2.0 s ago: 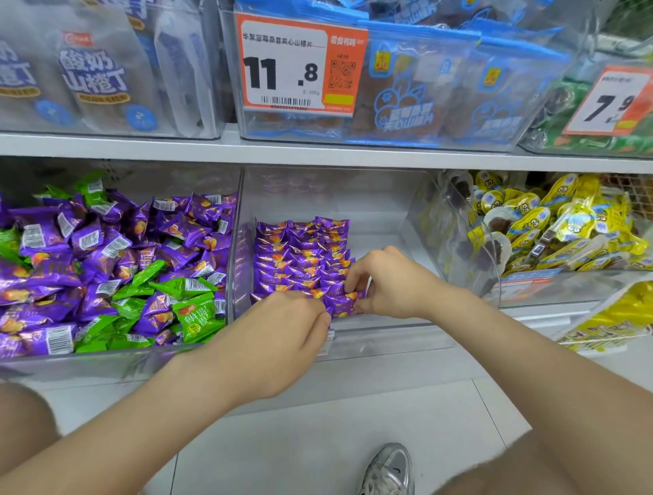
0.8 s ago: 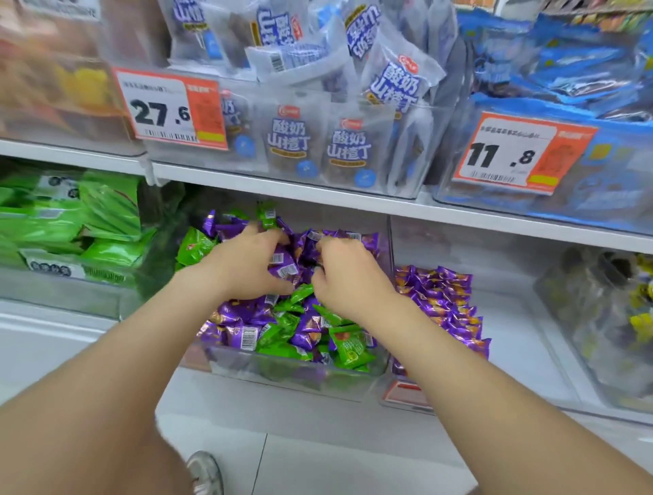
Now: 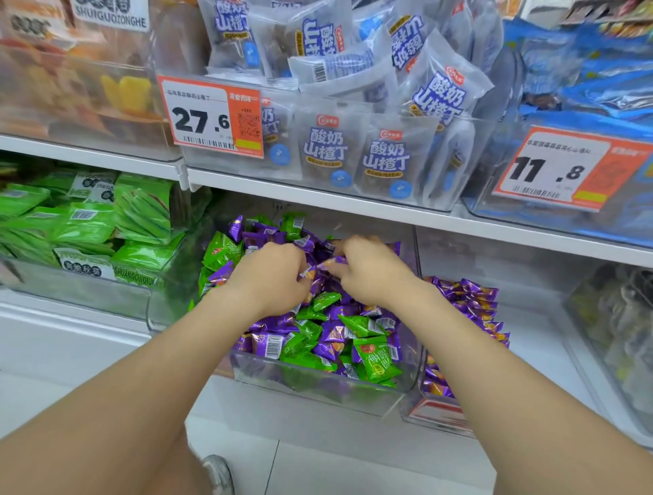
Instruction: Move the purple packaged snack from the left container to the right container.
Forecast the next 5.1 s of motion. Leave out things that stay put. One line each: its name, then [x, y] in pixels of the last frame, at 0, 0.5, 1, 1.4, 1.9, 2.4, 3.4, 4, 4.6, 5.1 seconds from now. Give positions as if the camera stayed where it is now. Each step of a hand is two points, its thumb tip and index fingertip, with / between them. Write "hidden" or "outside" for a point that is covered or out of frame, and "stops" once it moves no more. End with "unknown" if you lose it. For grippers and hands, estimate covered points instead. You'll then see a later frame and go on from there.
purple snack packet: [333, 264] [426, 295] [513, 328] [517, 373] [507, 388] [506, 380] hidden hidden hidden hidden
purple snack packet: [309, 276] [379, 285] [455, 296] [502, 342] [496, 353] [494, 354] [530, 400] [513, 403] hidden hidden
left hand: [305, 279]/[299, 280] [378, 274]/[399, 271] [461, 291]/[470, 300] [499, 346]/[495, 333] [495, 358]/[493, 343] [490, 358]/[494, 342] [481, 377]/[504, 388] [483, 383]/[501, 399] [447, 319]/[454, 317] [300, 318]/[305, 293]
right hand: [329, 265]/[341, 267] [400, 265]/[396, 277] [498, 294]/[486, 312] [526, 395]/[523, 364] [518, 406]/[494, 374] [503, 408]/[496, 368] [542, 408]/[535, 395] [535, 415]/[528, 404] [496, 335]/[471, 338] [392, 310]/[382, 303]

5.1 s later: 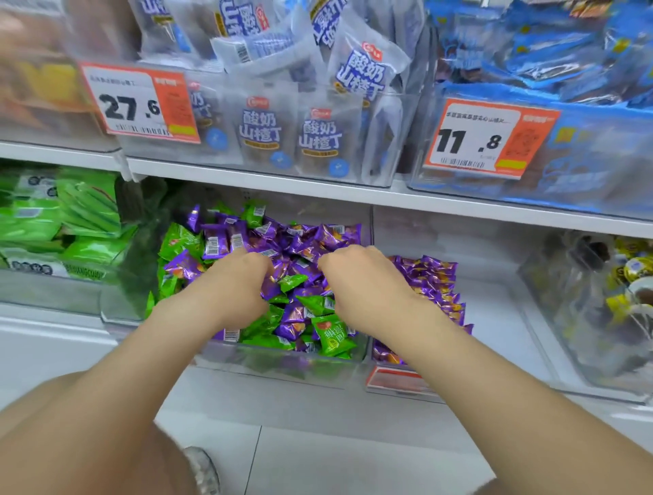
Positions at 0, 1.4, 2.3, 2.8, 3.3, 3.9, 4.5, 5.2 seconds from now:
purple snack packet: hidden [459, 293] [487, 368] [496, 364] [490, 365] [476, 383] [474, 386] [465, 374]
left hand: [260, 302]/[265, 278] [426, 287]/[419, 291] [440, 335]/[465, 349] [491, 371]/[450, 385] [486, 382]/[468, 384] [428, 339]/[477, 338] [409, 327]/[479, 309] [406, 320]/[463, 291]
right hand: [346, 287]/[336, 281] [431, 296]/[429, 298] [482, 370]/[488, 371] [480, 352]/[483, 348] [497, 373]/[493, 358] [513, 381]/[491, 379] [476, 396]/[484, 389] [478, 344]/[464, 347]

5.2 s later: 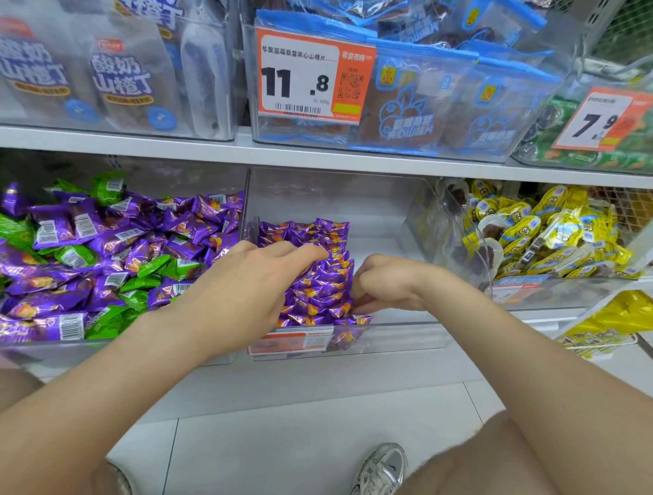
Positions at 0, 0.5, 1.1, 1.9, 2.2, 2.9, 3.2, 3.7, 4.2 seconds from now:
purple snack packet: [349, 325] [345, 328] [342, 311] [346, 318] stops
purple snack packet: hidden hidden hidden [338, 241] [351, 237] [357, 231] stops
left hand: [279, 282]/[328, 245] [276, 286]/[328, 253] [280, 285]/[332, 249] [327, 236]/[328, 233] [332, 245]/[330, 231] [334, 291]/[323, 278] [335, 290]/[323, 281] [245, 238]/[247, 242] [140, 230]/[159, 202]
right hand: [361, 295]/[350, 300] [369, 324]/[364, 309] [350, 320]/[357, 312] [341, 216]/[331, 247] [346, 250]/[348, 245] [366, 235]/[360, 229] [366, 233]/[376, 223] [289, 220]/[268, 213] [183, 230]/[190, 210]

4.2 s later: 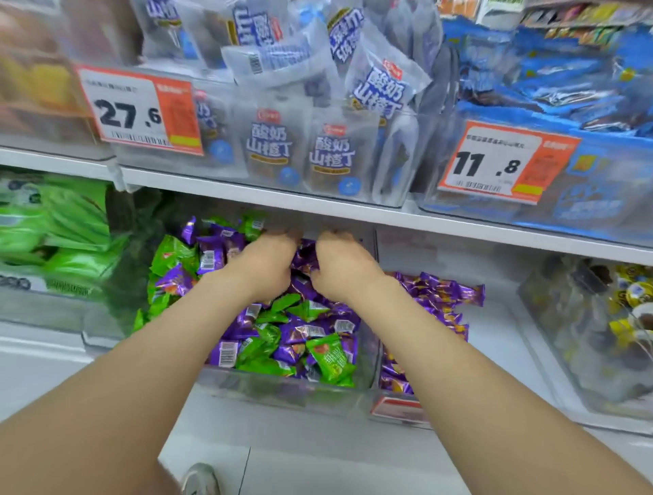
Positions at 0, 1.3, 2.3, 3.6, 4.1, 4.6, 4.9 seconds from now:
purple snack packet: hidden [351, 274] [490, 307] [475, 299] [469, 304] stops
purple snack packet: hidden [312, 288] hidden hidden hidden [501, 331] [503, 307]
left hand: [277, 267]/[292, 243] [328, 310]/[317, 280] [474, 344]/[480, 327] [467, 341]/[471, 324] [453, 329]/[468, 316] [496, 350]/[497, 310] [487, 370]/[483, 362]
right hand: [317, 273]/[324, 256] [354, 289]/[344, 267] [504, 322]/[493, 310] [464, 304]/[485, 288] [486, 290]/[479, 282] [504, 330]/[482, 317] [509, 310]/[504, 304]

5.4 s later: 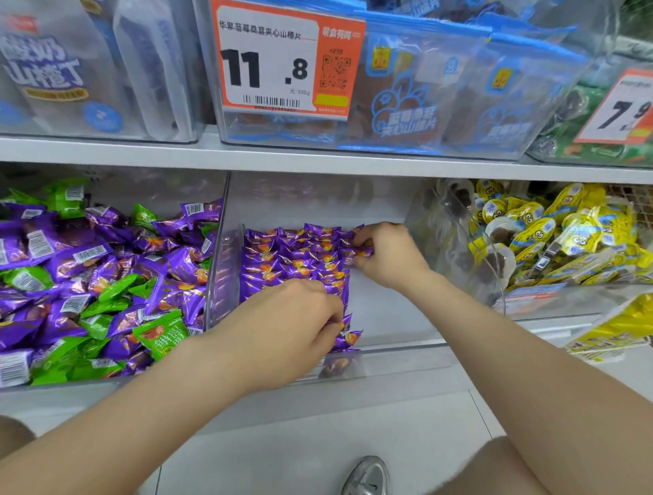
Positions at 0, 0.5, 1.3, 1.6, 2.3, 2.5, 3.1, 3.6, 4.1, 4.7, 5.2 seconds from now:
purple snack packet: hidden hidden hidden hidden [174, 237] [228, 239] [363, 269] [365, 254] [364, 246] [368, 261] [359, 261]
purple snack packet: hidden hidden hidden hidden [127, 282] [182, 237] [292, 260] [302, 263] [293, 263] [299, 272] [301, 270]
left hand: [338, 317]/[334, 324] [325, 305]/[333, 310] [96, 269]/[117, 236] [100, 285]/[97, 254] [138, 227]/[169, 231] [195, 253]/[212, 210] [280, 273]/[301, 248] [288, 273]/[309, 246] [281, 274]/[303, 247] [288, 282]/[310, 257] [291, 282]/[313, 256]
right hand: [359, 256]/[355, 243] [359, 251]/[358, 241] [177, 267]/[161, 264] [183, 263]/[169, 258] [196, 237]/[180, 199] [214, 254]/[235, 218] [359, 289]/[369, 269] [367, 262]/[363, 250] [364, 254]/[359, 240] [372, 269]/[362, 251] [357, 266]/[351, 248]

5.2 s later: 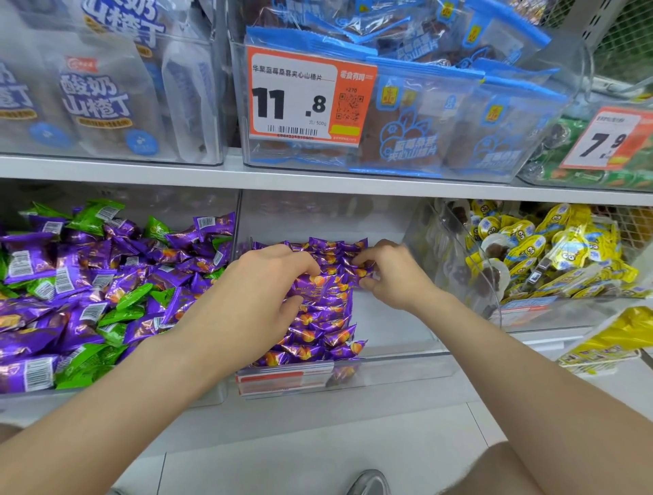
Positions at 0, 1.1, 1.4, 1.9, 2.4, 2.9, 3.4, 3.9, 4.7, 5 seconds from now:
purple snack packet: [311, 282] [388, 268] [363, 264] [340, 280] [372, 266] [372, 284] [366, 282] [355, 285] [327, 292] [327, 292]
purple snack packet: hidden hidden hidden hidden hidden hidden hidden hidden [161, 281] [132, 256]
left hand: [302, 292]/[322, 268] [343, 314]/[338, 312] [345, 308]/[343, 297] [341, 290]/[341, 269] [339, 296]/[333, 266] [334, 331]/[336, 335] [327, 330]/[332, 334] [249, 275]/[256, 274] [58, 292]/[83, 268] [43, 273]/[77, 254]
right hand: [359, 278]/[354, 261] [384, 272]/[378, 269] [371, 271]/[362, 251] [353, 277]/[354, 272] [361, 276]/[365, 261] [375, 289]/[368, 281] [372, 288]/[366, 278] [295, 265]/[274, 263] [160, 298]/[154, 265] [116, 273]/[120, 246]

